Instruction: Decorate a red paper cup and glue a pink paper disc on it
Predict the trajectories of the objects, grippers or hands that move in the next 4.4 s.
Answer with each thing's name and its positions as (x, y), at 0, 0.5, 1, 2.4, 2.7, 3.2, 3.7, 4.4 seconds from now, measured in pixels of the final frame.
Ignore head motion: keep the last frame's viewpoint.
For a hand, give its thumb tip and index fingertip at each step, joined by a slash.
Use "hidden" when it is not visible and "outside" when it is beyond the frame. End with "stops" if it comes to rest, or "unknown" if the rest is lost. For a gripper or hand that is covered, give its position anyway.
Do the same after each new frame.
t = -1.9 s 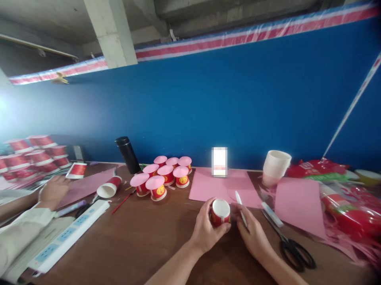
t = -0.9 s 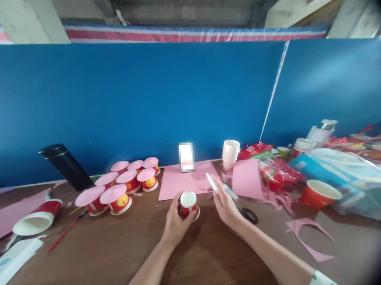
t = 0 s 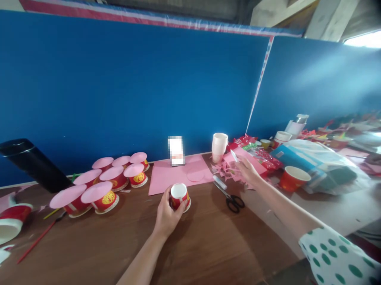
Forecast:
slim white pen: (235, 158) (230, 169) (225, 175) (210, 174) (203, 183) (202, 188) stops
small pink paper sheet: (250, 162) (242, 162) stops
right hand: (235, 161)/(234, 156) (227, 170)/(228, 171) (228, 178)/(225, 177) (200, 179)/(198, 177) (195, 187)/(195, 185) (199, 193)/(198, 191) (199, 192)/(199, 190) (197, 193)/(199, 186)

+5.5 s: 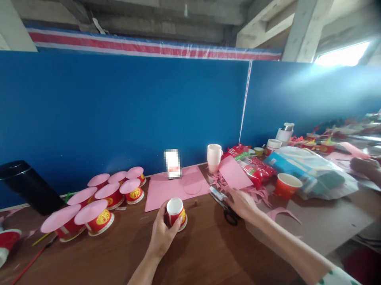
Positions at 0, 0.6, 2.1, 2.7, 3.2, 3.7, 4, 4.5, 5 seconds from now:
slim white pen: (223, 195) hidden (229, 203) stops
white and blue glue tube: (215, 192) (212, 190) (190, 213) (193, 212) (194, 207) (196, 211) (195, 208) (194, 211) (191, 216)
right hand: (226, 197)/(225, 194) (215, 192)/(214, 189) (188, 216)/(187, 213) (191, 215)/(191, 214) (191, 210)/(191, 208) (194, 212)/(195, 211) (195, 212)/(194, 208) (196, 211)/(191, 206) (194, 220)/(184, 213)

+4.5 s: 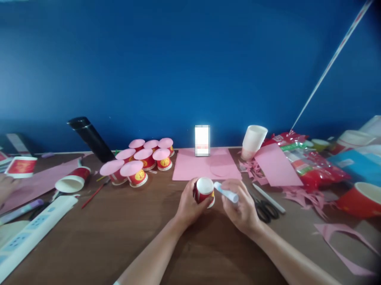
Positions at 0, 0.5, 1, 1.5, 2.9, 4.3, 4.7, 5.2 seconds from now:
white and blue glue tube: (227, 192) (223, 197) (222, 200) (230, 191) (230, 188) (228, 186) stops
right hand: (228, 193)/(224, 187) (224, 201)/(216, 192) (223, 203)/(216, 197) (229, 195)/(227, 190) (227, 191)/(227, 186) stops

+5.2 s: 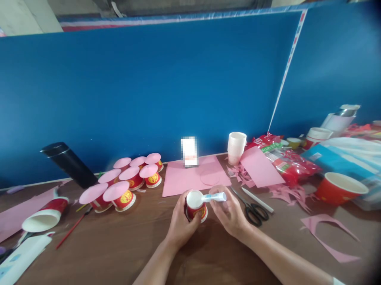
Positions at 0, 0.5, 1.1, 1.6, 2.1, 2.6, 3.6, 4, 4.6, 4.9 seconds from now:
white and blue glue tube: (214, 197) (216, 199) (215, 197) (217, 201) (217, 197) (217, 197) (218, 195) (217, 196) (223, 179) (231, 171)
right hand: (213, 201)/(213, 198) (215, 202)/(214, 199) (215, 201)/(214, 197) (215, 205)/(213, 201) (215, 198)/(215, 196) (215, 199)/(214, 196) (216, 197)/(216, 194) (215, 198)/(215, 197) (224, 181)/(221, 178) (233, 171)/(233, 170)

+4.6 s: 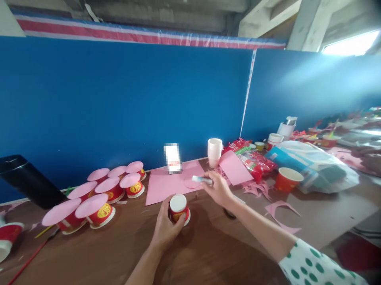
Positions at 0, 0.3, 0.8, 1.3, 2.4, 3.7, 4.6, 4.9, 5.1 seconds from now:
slim white pen: (239, 199) (239, 199) (231, 196) (224, 192) (204, 203) (174, 219) (172, 215) (172, 218) (175, 214)
white and blue glue tube: (202, 180) (210, 173) (207, 176) (211, 178) stops
left hand: (182, 214)/(175, 194) (182, 212)/(172, 194) (181, 212)/(172, 196) (181, 210)/(170, 193) (194, 229)/(197, 220) (153, 202)/(156, 199) (165, 206)/(164, 208) (166, 208)/(165, 211) (168, 208)/(167, 206)
right hand: (204, 182)/(202, 179) (212, 173)/(213, 172) (207, 174)/(208, 173) (228, 192)/(227, 189) (199, 206)/(200, 206) (181, 216)/(177, 213) (180, 215)/(179, 213) (180, 216)/(180, 215) (180, 215)/(179, 216)

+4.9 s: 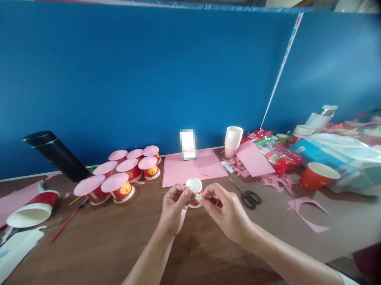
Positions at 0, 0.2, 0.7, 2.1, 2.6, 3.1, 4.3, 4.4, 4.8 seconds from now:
slim white pen: (202, 200) (204, 197) (246, 175) (252, 181) stops
left hand: (189, 190)/(187, 193) (190, 191)/(188, 188) (196, 194)/(178, 173) (200, 196)/(189, 179) (198, 196)/(189, 181) (199, 194)/(189, 181) (195, 195)/(185, 177) (194, 195)/(185, 178) (194, 196)/(188, 179)
right hand: (204, 199)/(204, 198) (205, 198)/(204, 199) (246, 176)/(244, 170) (235, 189)/(232, 186) (234, 191)/(231, 190) (235, 192)/(232, 191) (216, 174)/(216, 175) stops

